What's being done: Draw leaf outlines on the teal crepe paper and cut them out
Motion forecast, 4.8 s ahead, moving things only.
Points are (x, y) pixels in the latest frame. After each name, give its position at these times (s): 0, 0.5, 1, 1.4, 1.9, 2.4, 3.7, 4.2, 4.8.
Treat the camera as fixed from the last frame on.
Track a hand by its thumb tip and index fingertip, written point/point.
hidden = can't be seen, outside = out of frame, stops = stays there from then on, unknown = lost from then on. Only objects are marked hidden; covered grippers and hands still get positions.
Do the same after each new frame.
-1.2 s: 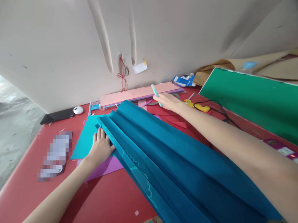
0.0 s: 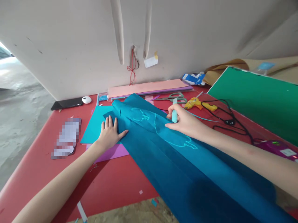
teal crepe paper sheet: (179, 158) (178, 157) (180, 155) (181, 167) (180, 166) (181, 153) (189, 157) (187, 168) (177, 166)
mint green marker: (175, 112) (190, 106) (184, 108) (166, 124) (139, 124) (165, 98) (196, 110) (202, 106) (140, 143)
left hand: (122, 130)/(120, 122) (121, 130)/(119, 122) (121, 127)/(120, 119) (125, 153)/(134, 151) (126, 152)/(135, 150) (128, 153)/(135, 151) (141, 164)/(138, 168) (139, 179)/(140, 175) (113, 159)/(119, 133)
right hand: (168, 125)/(170, 115) (176, 124)/(181, 112) (171, 119)/(179, 112) (163, 139)/(161, 133) (141, 135)/(135, 131) (155, 104)/(157, 101) (185, 118)/(187, 116) (182, 112)/(195, 115) (137, 148)/(131, 142)

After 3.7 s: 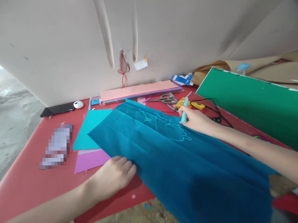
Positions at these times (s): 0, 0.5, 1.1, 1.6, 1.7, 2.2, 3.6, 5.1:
teal crepe paper sheet: (179, 158) (176, 170) (169, 169) (132, 154) stops
mint green marker: (185, 111) (186, 108) (132, 147) (137, 176) (140, 184) (148, 150) (113, 163) (115, 157)
translucent marker cap: hidden hidden (121, 135) (118, 168) (117, 178) (95, 123) (99, 113) (99, 113)
left hand: (132, 169)/(130, 173) (129, 185)/(131, 180) (106, 165)/(111, 138) (117, 165)/(119, 160) (116, 173)/(112, 179) (99, 129)/(100, 121) (99, 175)/(112, 148) (101, 174)/(113, 148)
right hand: (175, 119)/(177, 117) (169, 115)/(182, 117) (129, 152)/(123, 147) (122, 177)/(122, 181) (126, 188)/(132, 197) (136, 149)/(132, 150) (106, 167)/(110, 166) (107, 157)/(112, 158)

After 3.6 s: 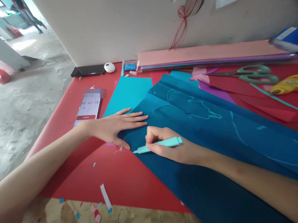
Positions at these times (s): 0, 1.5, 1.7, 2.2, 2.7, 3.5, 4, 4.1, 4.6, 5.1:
mint green marker: (159, 145) (161, 137) (164, 133) (168, 131) (173, 133) (172, 138) (179, 138) (179, 139) (178, 142) (183, 142)
right hand: (146, 146)/(155, 147) (147, 134)/(157, 137) (150, 129)/(157, 134) (154, 124)/(164, 130) (159, 126)/(167, 133) (156, 132)/(163, 137) (163, 132)/(172, 139) (162, 133)/(172, 140) (161, 134)/(170, 141) (167, 133)/(176, 143)

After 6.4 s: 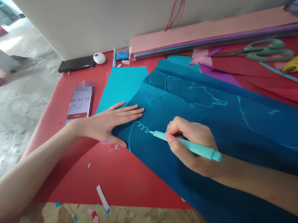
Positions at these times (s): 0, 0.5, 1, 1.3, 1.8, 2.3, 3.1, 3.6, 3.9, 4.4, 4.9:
mint green marker: (186, 145) (192, 148) (196, 151) (195, 152) (184, 152) (189, 149) (190, 136) (185, 135) (177, 138) (182, 137) (186, 138)
right hand: (167, 133)/(176, 146) (171, 135)/(180, 149) (173, 137)/(183, 151) (171, 139)/(182, 152) (163, 142)/(173, 154) (167, 138)/(178, 152) (169, 131)/(175, 135) (165, 131)/(176, 137) (159, 136)/(170, 140) (166, 133)/(177, 139) (167, 134)/(180, 140)

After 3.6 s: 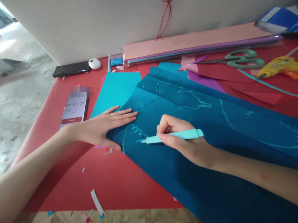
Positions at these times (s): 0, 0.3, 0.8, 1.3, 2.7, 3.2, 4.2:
mint green marker: (173, 137) (167, 140) (171, 139) (174, 140) (203, 148) (205, 155) (209, 164)
right hand: (156, 134)/(166, 139) (151, 139)/(160, 142) (157, 135)/(166, 141) (158, 137)/(169, 142) (179, 140)/(192, 151) (181, 145)/(192, 156) (184, 152)/(195, 162)

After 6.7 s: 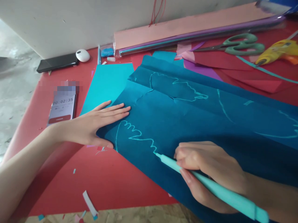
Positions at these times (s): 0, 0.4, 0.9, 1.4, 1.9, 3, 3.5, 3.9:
mint green marker: (210, 185) (214, 188) (215, 189) (220, 188) (214, 187) (220, 184) (223, 185) (222, 189)
right hand: (180, 163)/(189, 180) (183, 166)/(190, 183) (183, 165)/(188, 183) (184, 163)/(188, 179) (183, 163)/(188, 179) (187, 162)/(192, 175) (187, 162)/(195, 176) (190, 164)/(190, 178)

